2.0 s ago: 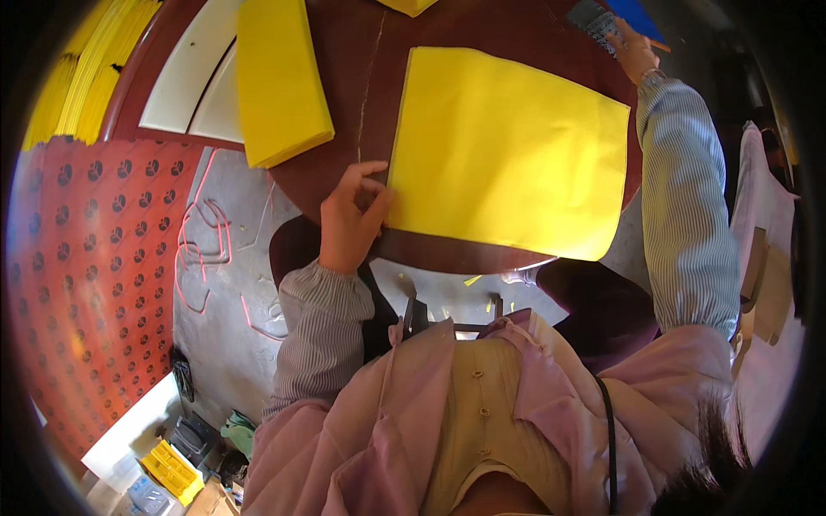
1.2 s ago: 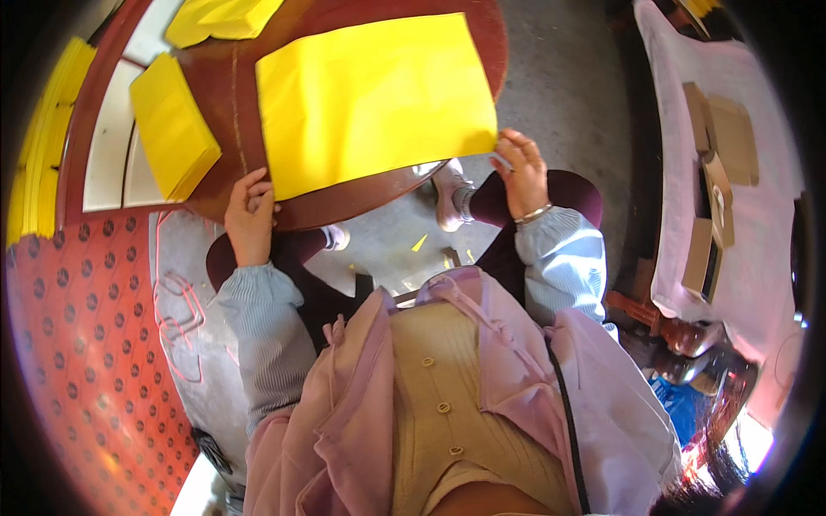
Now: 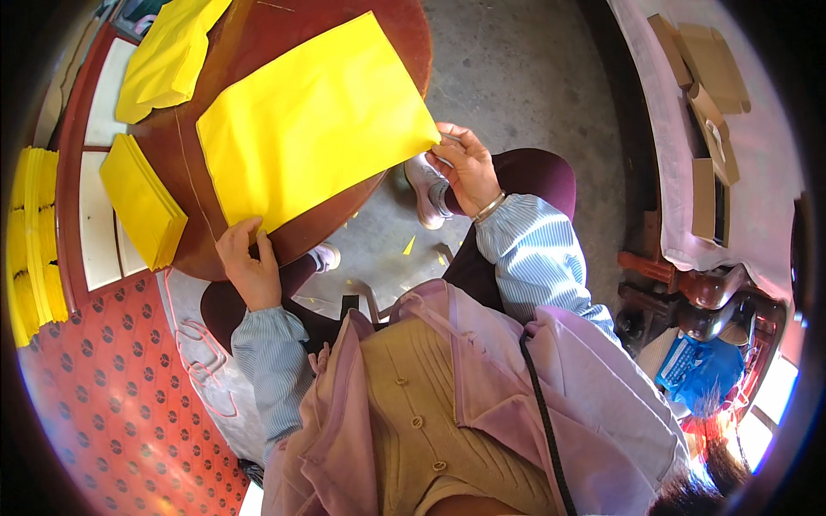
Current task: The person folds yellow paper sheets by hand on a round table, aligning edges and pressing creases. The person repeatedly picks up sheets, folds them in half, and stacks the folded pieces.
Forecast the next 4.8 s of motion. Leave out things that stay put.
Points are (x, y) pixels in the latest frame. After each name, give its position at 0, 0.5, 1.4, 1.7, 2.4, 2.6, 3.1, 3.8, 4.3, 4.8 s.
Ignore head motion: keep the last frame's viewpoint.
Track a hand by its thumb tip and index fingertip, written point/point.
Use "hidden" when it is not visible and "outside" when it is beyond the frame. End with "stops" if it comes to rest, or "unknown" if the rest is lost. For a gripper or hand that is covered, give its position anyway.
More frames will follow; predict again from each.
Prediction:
large yellow paper sheets: (316, 119) (313, 116) (316, 118) (316, 120) (314, 119) (306, 113) (305, 115) (302, 116) (309, 110) (293, 119)
left hand: (259, 235)/(255, 222) (257, 233)/(253, 220) (257, 231)/(253, 218) (320, 195)/(307, 172) (364, 133)/(354, 132) (357, 127)/(347, 126) (355, 126)/(346, 124) (363, 127)/(351, 126) (353, 178)/(343, 171) (255, 232)/(232, 224)
right hand: (437, 143)/(436, 128) (419, 139)/(432, 125) (411, 149)/(431, 130) (401, 147)/(433, 126) (415, 148)/(435, 134) (411, 143)/(426, 127) (416, 137)/(423, 124) (419, 130)/(424, 123) (441, 114)/(438, 114) (448, 111)/(448, 117)

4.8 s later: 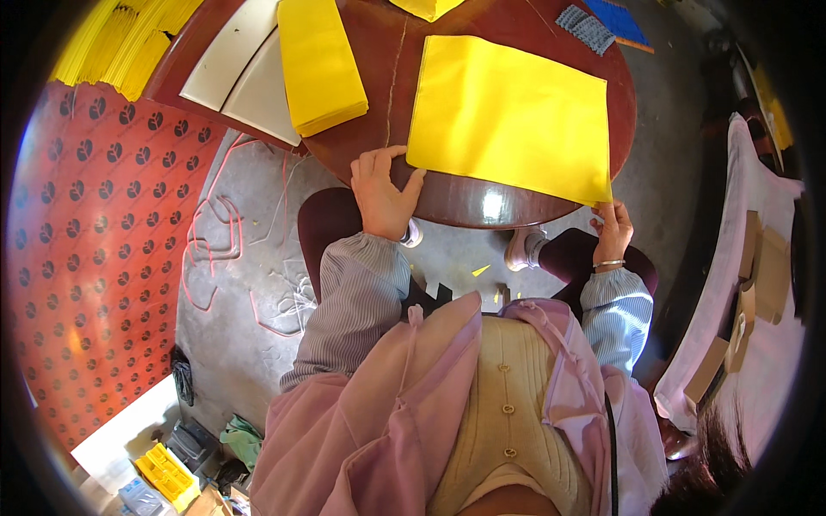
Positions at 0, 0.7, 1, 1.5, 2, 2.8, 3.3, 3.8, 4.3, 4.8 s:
left hand: (418, 174)/(402, 151) (414, 168)/(404, 153) (415, 165)/(406, 154) (420, 117)/(411, 105) (425, 75)/(414, 61) (427, 62)/(416, 60) (423, 58)/(412, 55) stops
right hand: (606, 196)/(600, 199) (606, 200)/(601, 203) (601, 200)/(598, 203) (597, 199)/(599, 199) (594, 201)/(596, 200) stops

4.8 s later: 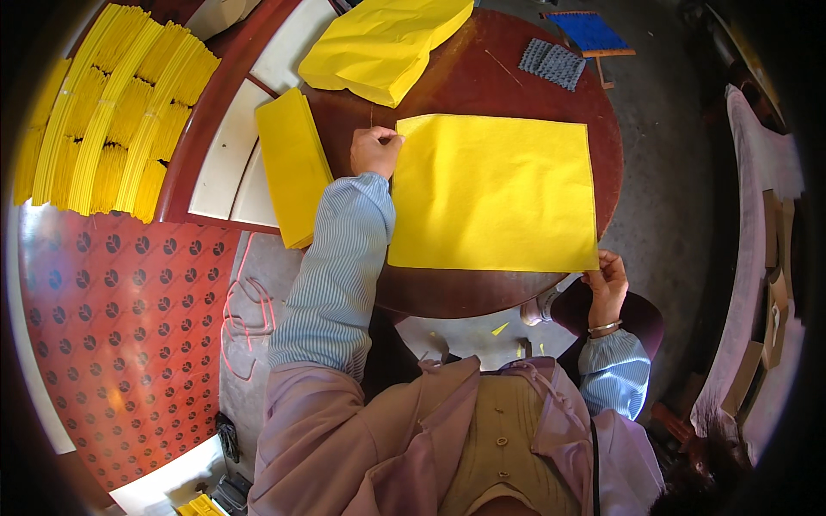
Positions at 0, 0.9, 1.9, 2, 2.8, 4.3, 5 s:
left hand: (400, 139)/(392, 137) (440, 238)/(443, 224) (554, 264)/(558, 250) (555, 265)/(559, 251) (556, 262)/(557, 259) (408, 266)/(420, 246) (405, 269)/(400, 245)
right hand: (588, 259)/(593, 254) (584, 257)/(589, 248) (574, 254)/(579, 243) (574, 254)/(579, 243) (574, 265)/(582, 248) (586, 260)/(592, 246) (594, 253)/(599, 240)

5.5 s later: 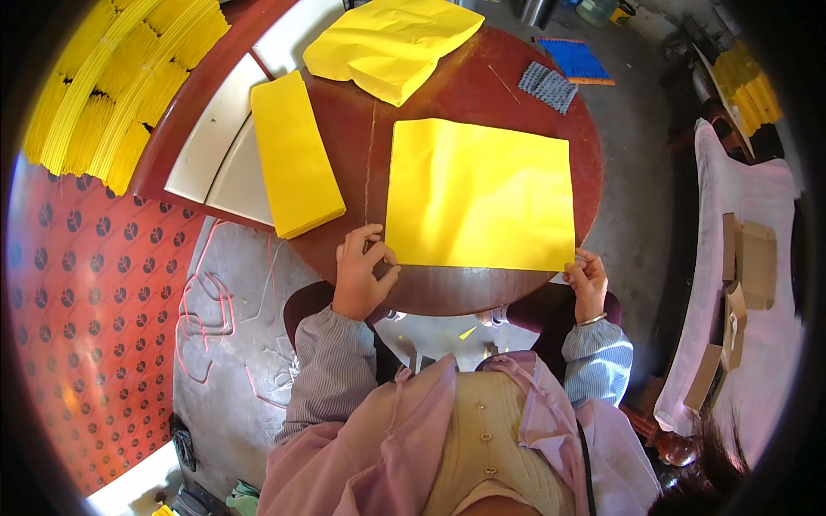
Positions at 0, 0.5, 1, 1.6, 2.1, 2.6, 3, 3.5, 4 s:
left hand: (392, 269)/(389, 260) (458, 185)/(452, 155) (462, 197)/(446, 154) (466, 205)/(450, 157) (469, 200)/(450, 155) (467, 193)/(450, 150) (461, 186)/(449, 142) (484, 219)/(487, 186) (508, 276)/(523, 249)
right hand: (569, 264)/(574, 252) (497, 209)/(497, 189) (527, 182)/(550, 154) (543, 92)/(547, 76) (531, 158)/(532, 129) (540, 199)/(546, 168) (540, 200)/(546, 171) (581, 174)/(583, 172) (540, 86)/(546, 71)

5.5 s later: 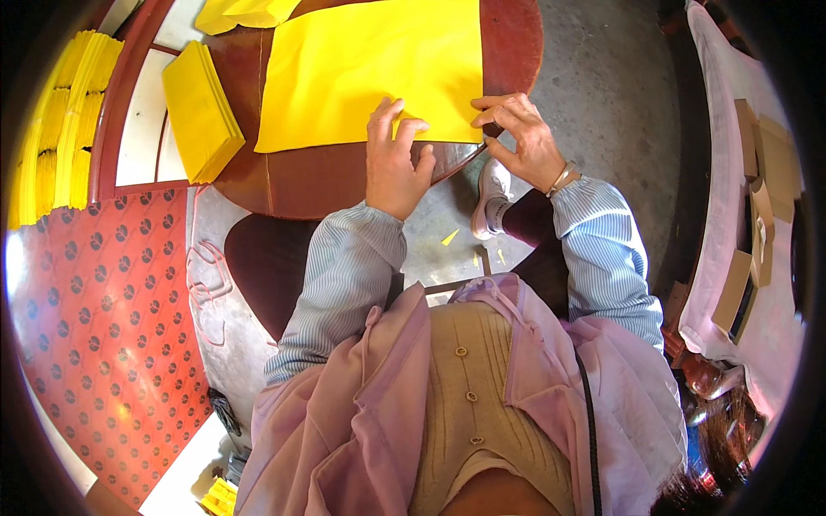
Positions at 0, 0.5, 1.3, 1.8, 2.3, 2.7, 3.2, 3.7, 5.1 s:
large yellow paper sheets: (374, 71) (368, 83) stops
left hand: (426, 148)/(424, 127) (405, 155)/(413, 141) (406, 156)/(422, 142) (429, 159)/(442, 141) (420, 166)/(433, 143) (430, 168)/(441, 143) (437, 147)/(432, 138) (432, 149)/(431, 136) (428, 156)/(432, 139)
right hand: (491, 137)/(483, 123) (488, 162)/(469, 139) (494, 152)/(468, 136) (491, 152)/(465, 138) (473, 162)/(469, 150) (471, 152)/(469, 143) (468, 147)/(468, 132) (464, 151)/(464, 140) (465, 153)/(465, 141)

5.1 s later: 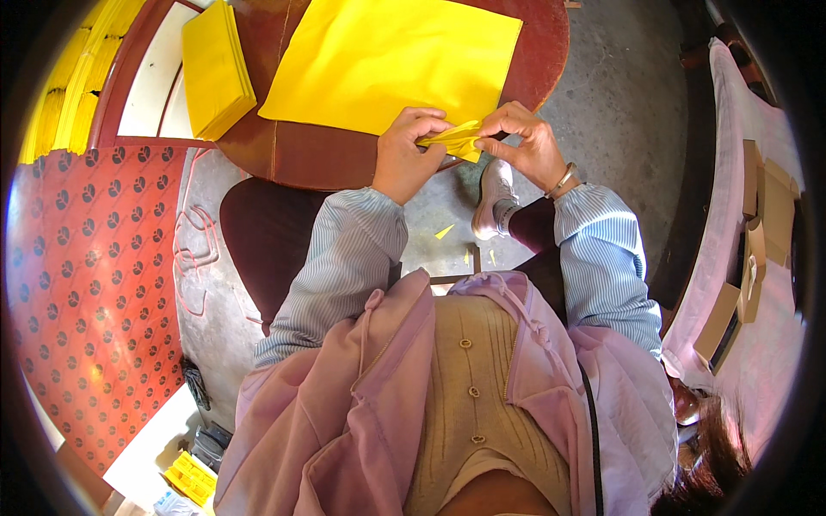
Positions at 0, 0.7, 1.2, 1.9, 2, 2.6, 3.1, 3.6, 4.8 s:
left hand: (441, 144)/(447, 128) (449, 138)/(445, 126) (451, 136)/(443, 126) (449, 140)/(444, 128) (449, 144)/(447, 127) (457, 152)/(452, 134) (458, 147)/(452, 137) (454, 158)/(452, 147) (438, 128)/(435, 117)
right hand: (478, 146)/(480, 134) (477, 143)/(479, 129) (479, 142)/(477, 130) (476, 139)/(470, 110) (475, 137)/(469, 111) (491, 137)/(471, 107) (523, 43)/(518, 34) outside (473, 141)/(471, 130)

